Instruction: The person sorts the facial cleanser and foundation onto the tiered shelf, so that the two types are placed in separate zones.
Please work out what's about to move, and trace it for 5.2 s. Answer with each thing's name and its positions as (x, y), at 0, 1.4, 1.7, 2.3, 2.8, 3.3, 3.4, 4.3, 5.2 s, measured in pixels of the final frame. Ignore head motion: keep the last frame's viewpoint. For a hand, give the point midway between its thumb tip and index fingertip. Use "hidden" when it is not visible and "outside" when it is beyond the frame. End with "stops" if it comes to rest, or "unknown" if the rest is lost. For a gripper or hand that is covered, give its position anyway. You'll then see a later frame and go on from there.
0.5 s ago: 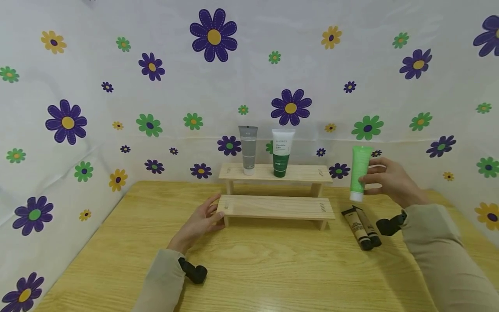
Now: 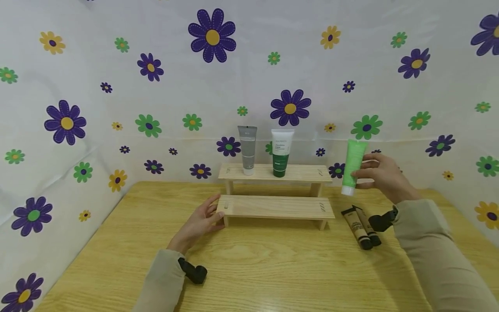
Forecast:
light green cleanser tube with white cap: (353, 166) (331, 151) (325, 149) (314, 149) stops
right hand: (354, 164) (331, 151) (326, 150) (316, 151) (317, 155) (333, 162) (336, 164) (355, 180) (362, 197)

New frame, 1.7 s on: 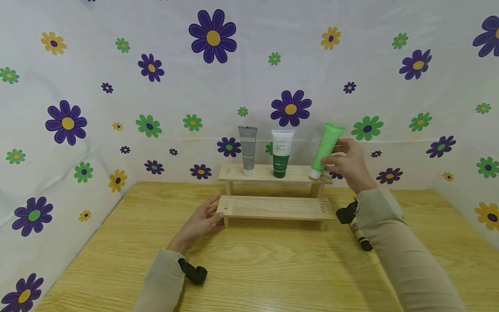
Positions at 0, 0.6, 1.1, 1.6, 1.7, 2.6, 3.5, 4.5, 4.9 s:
light green cleanser tube with white cap: (325, 150) (315, 150) stops
right hand: (327, 151) (316, 151) (318, 155) (334, 163) (336, 165) (355, 181) (363, 198) (366, 212) (360, 216)

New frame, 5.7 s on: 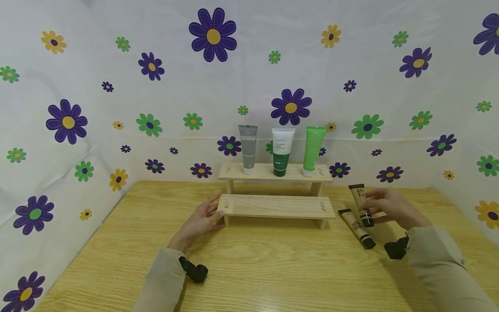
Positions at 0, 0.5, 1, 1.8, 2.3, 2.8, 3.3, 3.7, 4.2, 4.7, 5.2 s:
beige foundation tube with black cap: (362, 205) (353, 200) (342, 198) (336, 194) (328, 193) (319, 192) (308, 190) (300, 190) (289, 190) (277, 191) (263, 192)
right hand: (361, 198) (351, 193) (341, 190) (337, 190) (329, 189) (319, 189) (309, 187) (301, 187) (290, 187) (281, 188) (268, 189)

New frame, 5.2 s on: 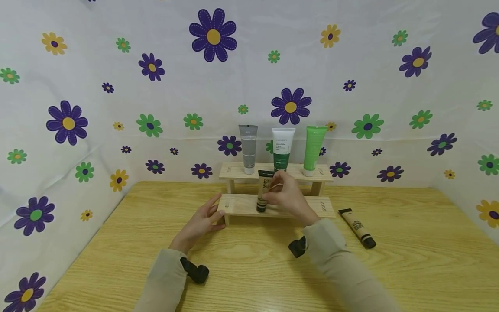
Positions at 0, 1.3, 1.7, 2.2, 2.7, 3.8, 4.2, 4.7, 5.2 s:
beige foundation tube with black cap: (264, 192) (252, 191) stops
right hand: (268, 189) (257, 191) (264, 192) (277, 193) (294, 193) (324, 195) (338, 195) (347, 201) (354, 205)

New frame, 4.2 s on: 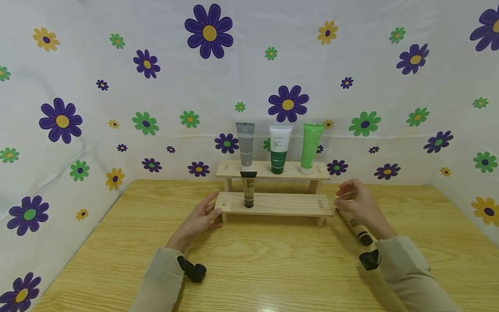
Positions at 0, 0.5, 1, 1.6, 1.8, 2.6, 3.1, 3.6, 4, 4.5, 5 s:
beige foundation tube with black cap: (354, 225) (354, 225) (354, 225) (354, 225) (354, 225) (352, 224) (352, 214) (348, 205) (342, 200) (339, 194) (331, 191)
right hand: (335, 193) (344, 199) (351, 203) (354, 208) (354, 209) (349, 214) (351, 204) (346, 197) (342, 192) (339, 186) (331, 183)

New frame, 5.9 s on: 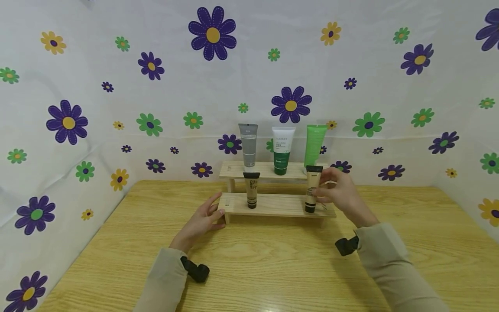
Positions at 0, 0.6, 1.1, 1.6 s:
beige foundation tube with black cap: (312, 189) (302, 190) stops
right hand: (314, 183) (305, 185) stops

